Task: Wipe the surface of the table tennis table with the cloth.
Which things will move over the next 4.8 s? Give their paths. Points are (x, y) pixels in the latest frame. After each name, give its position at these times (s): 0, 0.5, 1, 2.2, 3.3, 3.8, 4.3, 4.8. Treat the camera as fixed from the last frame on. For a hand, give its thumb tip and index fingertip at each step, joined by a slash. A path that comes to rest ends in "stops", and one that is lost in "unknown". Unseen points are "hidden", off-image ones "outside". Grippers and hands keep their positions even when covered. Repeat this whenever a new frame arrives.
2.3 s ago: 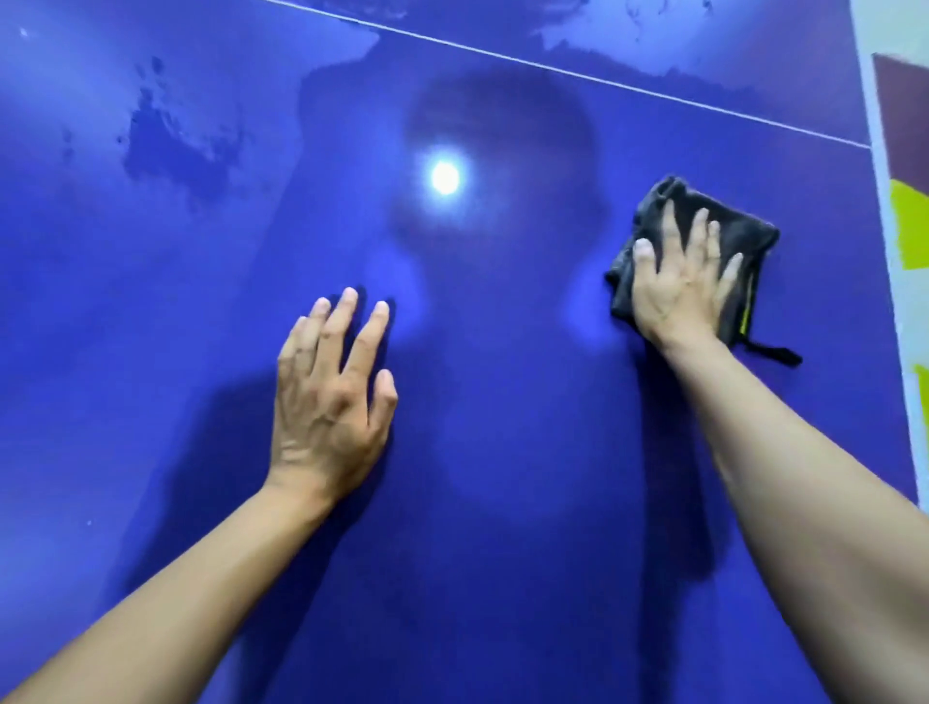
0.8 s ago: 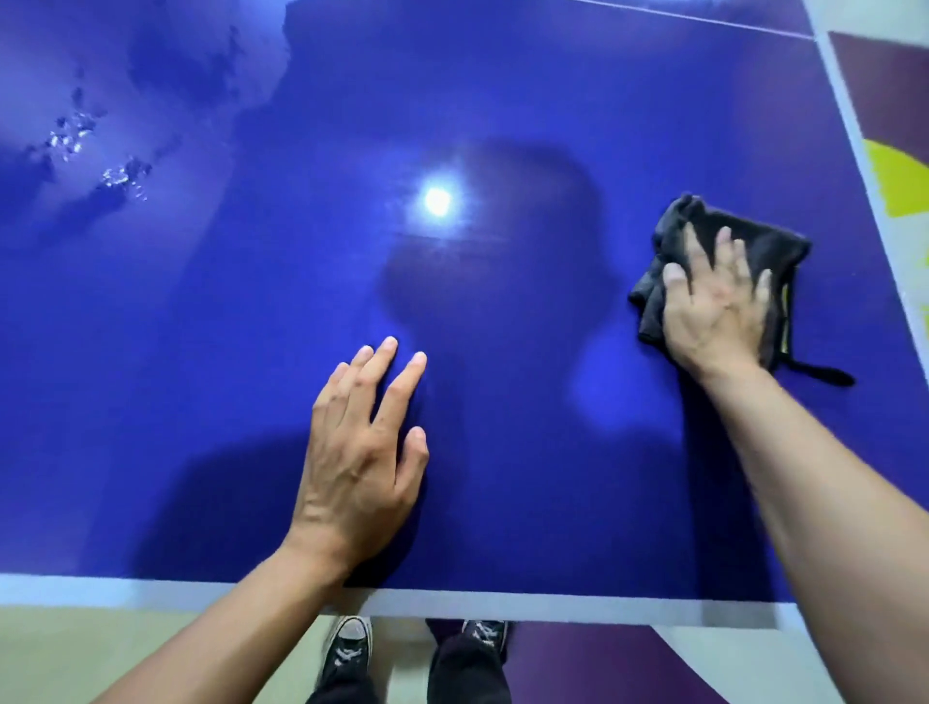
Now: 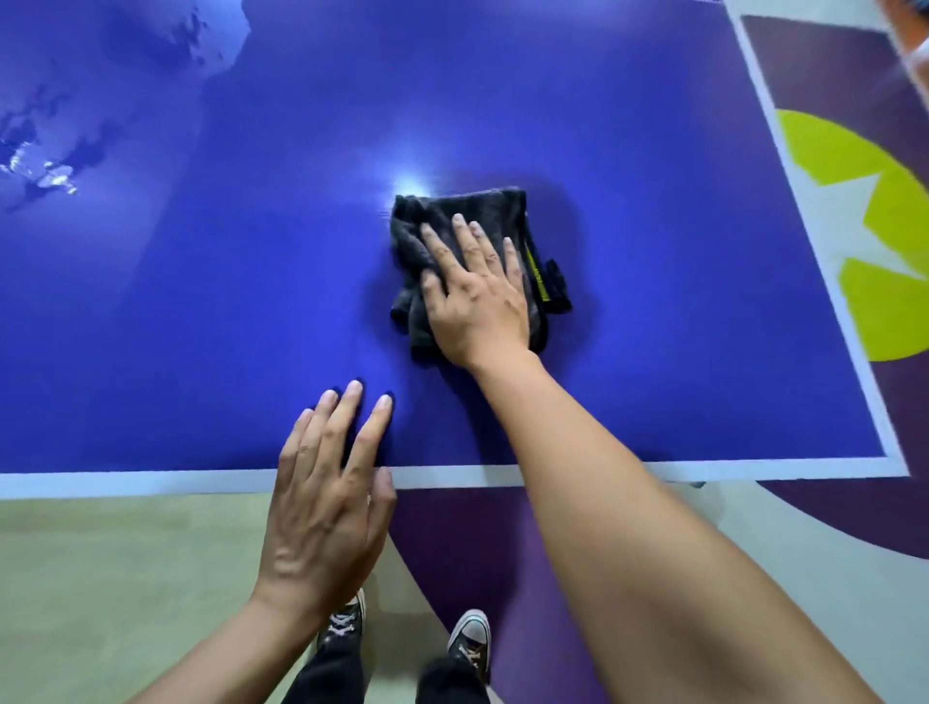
dark gray and yellow cloth: (469, 271) (818, 335) (530, 345) (817, 392) (421, 406) (91, 445) (75, 420) (208, 132)
left hand: (375, 466)/(375, 401) (424, 468)/(421, 409) (233, 543)/(226, 479) (595, 426)/(588, 370) (211, 547)/(199, 474) outside outside (14, 135)/(27, 115)
right hand: (431, 276)/(431, 229) (784, 317)/(799, 283) (481, 345)/(491, 296) (782, 372)/(810, 335) (372, 417)/(378, 354) (17, 465)/(17, 400) (15, 417)/(24, 347) (152, 104)/(172, 62)

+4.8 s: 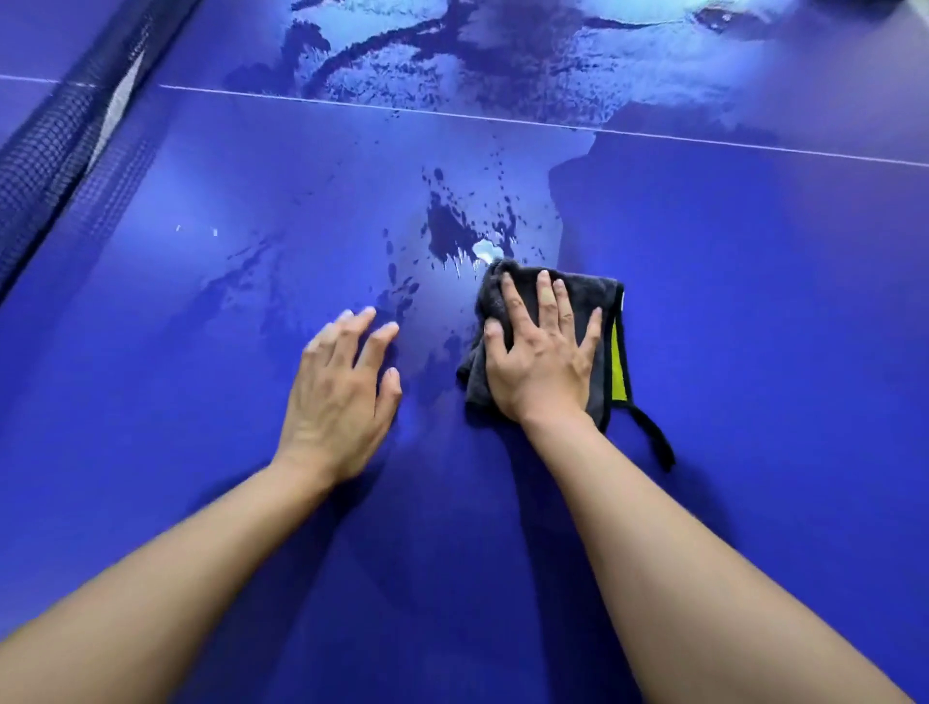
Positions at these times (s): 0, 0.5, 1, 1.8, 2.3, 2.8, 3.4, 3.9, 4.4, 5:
dark gray and yellow cloth: (547, 348) (570, 163) (523, 194) (358, 703) (348, 577) (437, 235) (441, 157) (329, 362) (201, 701) (194, 510)
left hand: (387, 368)/(382, 332) (340, 234)/(335, 200) (340, 236)/(337, 204) (163, 689)/(195, 599) (170, 597)/(195, 537) (231, 370)/(236, 323) (230, 367)/(237, 321) (206, 383)/(232, 339) outside (36, 521)/(60, 476)
right hand: (497, 321)/(514, 275) (529, 143)/(544, 117) (478, 182)/(488, 151) (295, 675)/(324, 595) (295, 548)/(318, 480) (397, 222)/(408, 184) (398, 145)/(411, 118) (279, 351)/(291, 300) (132, 680)/(162, 594) (142, 480)/(166, 417)

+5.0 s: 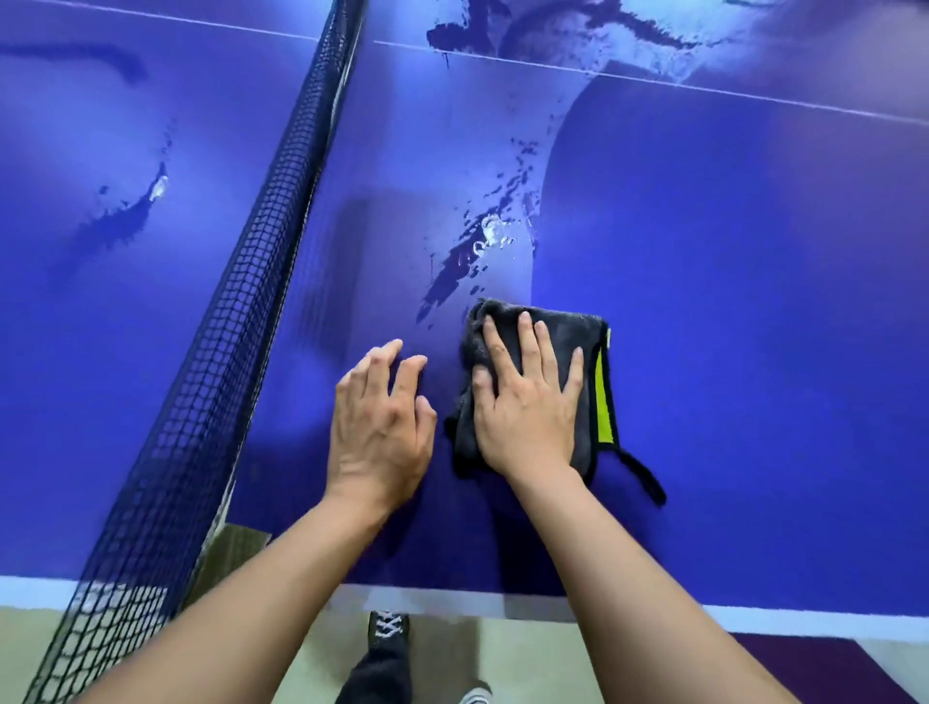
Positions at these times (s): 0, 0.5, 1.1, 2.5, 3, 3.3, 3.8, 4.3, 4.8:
dark gray and yellow cloth: (533, 392) (566, 228) (418, 89) (539, 161) (457, 202) (544, 223) (401, 239) (342, 490) (609, 492)
left hand: (415, 398)/(411, 367) (388, 240)/(382, 210) (386, 243)/(381, 204) (371, 254)/(365, 219) (352, 377)/(336, 332) (352, 381)/(337, 333) (345, 574)/(331, 494) (268, 563)/(244, 500) (384, 578)/(368, 523)
right hand: (486, 369)/(495, 320) (531, 207)/(541, 173) (373, 81)/(383, 50) (498, 151)/(512, 120) (424, 205)/(421, 168) (505, 217)/(519, 184) (363, 240)/(362, 201) (297, 534)/(288, 469) (554, 477)/(569, 420)

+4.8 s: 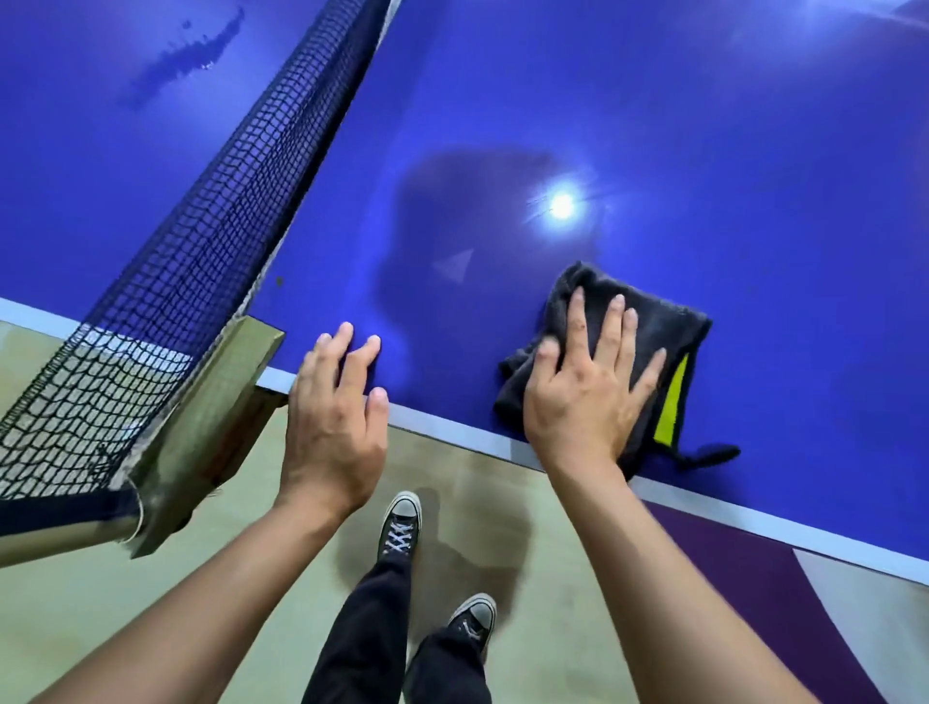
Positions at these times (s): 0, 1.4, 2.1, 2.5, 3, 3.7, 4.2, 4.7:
dark gray and yellow cloth: (610, 367) (821, 255) (842, 34) (815, 142) (805, 223) (682, 3) outside (848, 88)
left hand: (377, 389)/(372, 347) (666, 201)/(669, 169) (677, 109)/(665, 76) (685, 108)/(666, 80) (591, 163)/(583, 131) (482, 59)/(482, 39) (475, 63)/(484, 40) (481, 61)/(473, 52)
right hand: (557, 342)/(585, 293) (777, 238)/(811, 201) (810, 15)/outside (775, 131)/(793, 96) (766, 203)/(785, 165) outside outside (816, 72)/(840, 49)

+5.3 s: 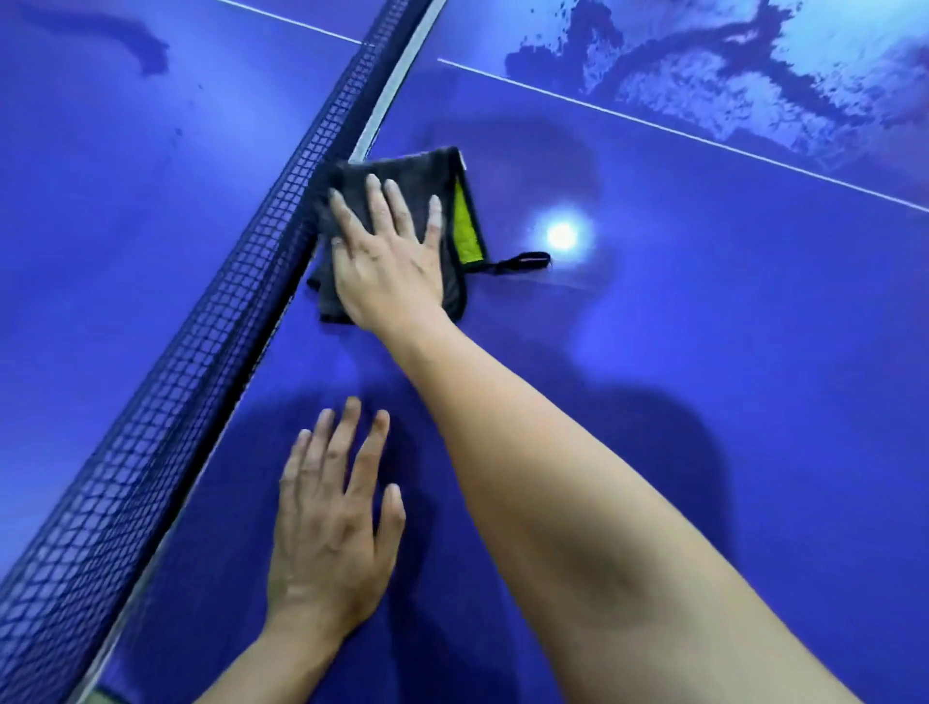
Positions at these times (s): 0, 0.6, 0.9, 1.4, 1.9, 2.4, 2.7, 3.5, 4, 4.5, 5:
dark gray and yellow cloth: (396, 237) (858, 414) (889, 448) (330, 371) (690, 512) (925, 690) (487, 583) outside outside outside outside
left hand: (387, 484)/(372, 417) (388, 485)/(372, 419) (386, 486)/(368, 419) outside/(293, 665) outside/(378, 701) outside/(376, 696) outside outside outside outside outside
right hand: (345, 243)/(344, 197) (810, 392)/(835, 349) (838, 420)/(867, 380) (263, 393)/(277, 334) (639, 497)/(664, 441) (859, 638)/(909, 600) (424, 573)/(453, 501) outside outside (861, 658)/(920, 615) outside

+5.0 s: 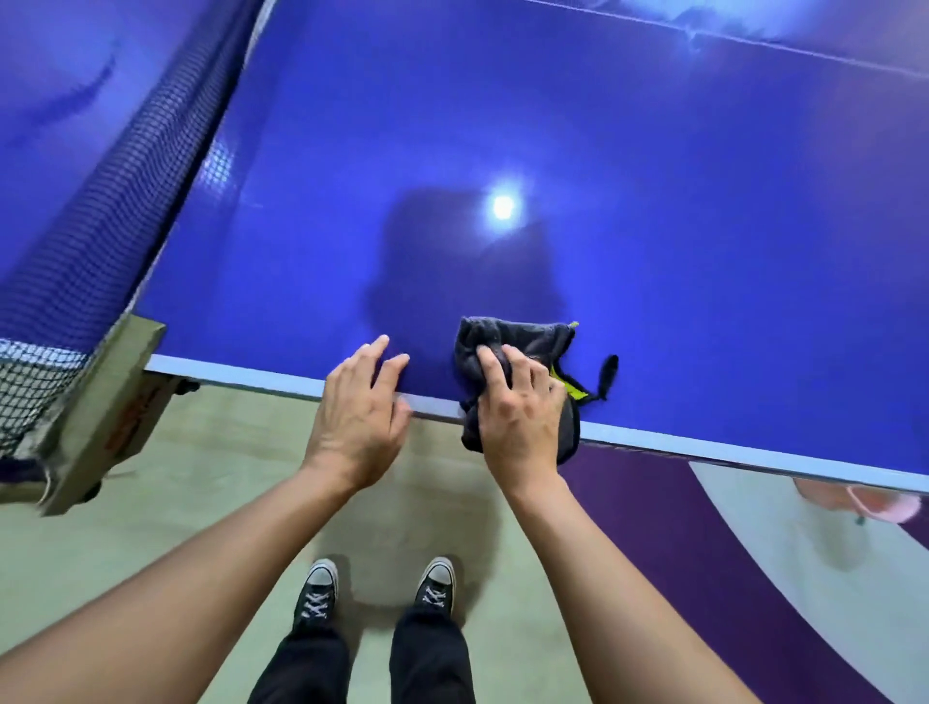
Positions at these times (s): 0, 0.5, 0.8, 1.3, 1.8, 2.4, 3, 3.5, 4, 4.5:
dark gray and yellow cloth: (518, 385) (317, 425) outside outside (29, 244) (69, 209) (211, 19) outside (175, 85) (137, 183)
left hand: (397, 399)/(394, 369) (135, 481)/(166, 439) outside outside outside outside (79, 49)/(91, 25) (76, 48)/(91, 23) (79, 52)/(92, 29) outside/(7, 170)
right hand: (490, 391)/(488, 352) (322, 417)/(319, 369) outside outside outside/(38, 193) (45, 200)/(80, 159) (181, 5)/outside outside (145, 77)/(173, 50) (101, 173)/(138, 141)

